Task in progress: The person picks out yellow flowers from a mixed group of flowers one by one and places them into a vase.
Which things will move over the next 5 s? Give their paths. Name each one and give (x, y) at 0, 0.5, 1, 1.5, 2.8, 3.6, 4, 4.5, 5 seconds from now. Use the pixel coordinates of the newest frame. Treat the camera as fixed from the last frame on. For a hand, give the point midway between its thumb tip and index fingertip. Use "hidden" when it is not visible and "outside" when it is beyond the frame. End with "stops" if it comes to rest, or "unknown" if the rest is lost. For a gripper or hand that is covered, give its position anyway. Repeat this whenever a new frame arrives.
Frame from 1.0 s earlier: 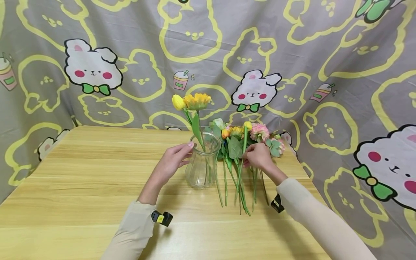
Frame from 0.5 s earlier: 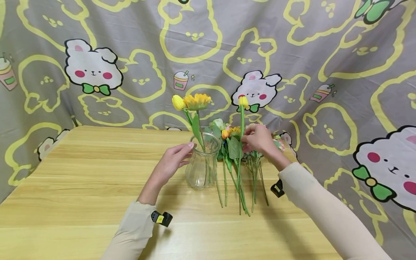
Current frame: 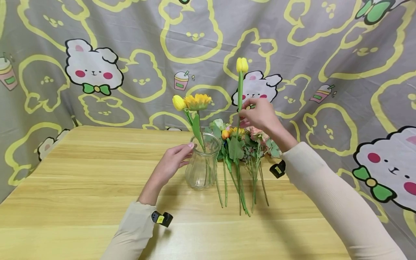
yellow tulip: (240, 101) (244, 75) (234, 85) (219, 104) (209, 123) (208, 123) (211, 124) (215, 126) (215, 126)
right hand: (240, 112) (240, 91) (230, 102) (216, 123) (209, 143) (210, 128) (215, 127) (220, 128) (227, 131)

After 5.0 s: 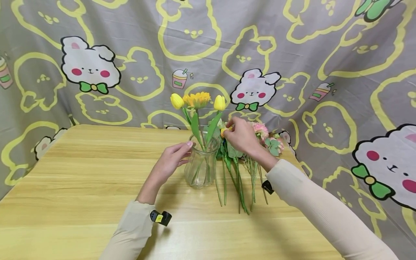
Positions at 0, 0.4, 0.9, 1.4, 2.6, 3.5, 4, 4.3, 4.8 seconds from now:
yellow sunflower: (235, 150) (235, 150) (235, 150) (235, 150) (235, 147) (243, 135) (243, 131) (243, 124) (241, 106)
right hand: (226, 129) (235, 143) (240, 161) (240, 167) (238, 163) (244, 149) (244, 145) (243, 138) (241, 121)

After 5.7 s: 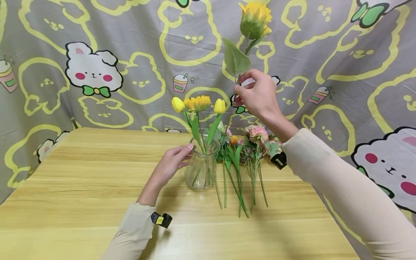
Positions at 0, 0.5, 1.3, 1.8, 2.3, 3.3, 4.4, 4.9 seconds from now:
yellow sunflower: (242, 64) (227, 80) (219, 108) (221, 113) (223, 117) (222, 117) (225, 120) (227, 120)
right hand: (236, 84) (223, 101) (214, 130) (213, 135) (215, 141) (215, 132) (217, 134) (222, 138)

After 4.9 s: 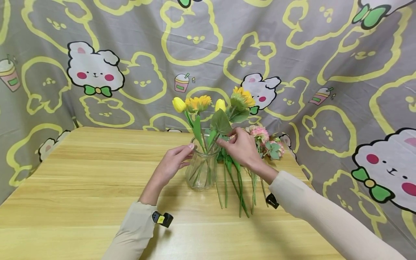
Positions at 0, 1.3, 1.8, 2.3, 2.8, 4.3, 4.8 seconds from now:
orange-yellow tulip: (238, 166) (238, 166) (237, 162) (238, 163) (237, 163) (258, 122) (266, 100)
right hand: (223, 138) (243, 170) (246, 173) (246, 174) (246, 177) (258, 135) (264, 114)

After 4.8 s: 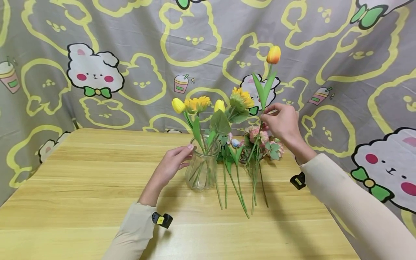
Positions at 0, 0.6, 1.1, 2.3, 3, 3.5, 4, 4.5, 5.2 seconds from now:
orange-yellow tulip: (264, 101) (255, 81) (237, 75) (206, 120) (199, 122) (196, 124) stops
right hand: (263, 115) (254, 98) (235, 95) (208, 136) (207, 142) (207, 144) (207, 143) (213, 141) (219, 147)

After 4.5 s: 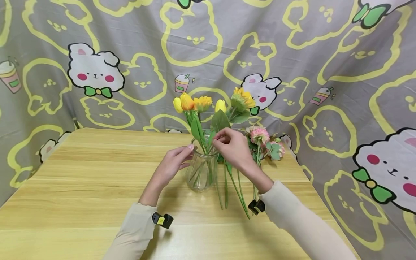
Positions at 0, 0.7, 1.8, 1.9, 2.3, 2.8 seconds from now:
clear glass vase: (202, 166) (202, 166) (203, 165) (203, 163) (202, 157) (202, 153)
right hand: (214, 141) (220, 147) (218, 150) (217, 150) (216, 146) (213, 145)

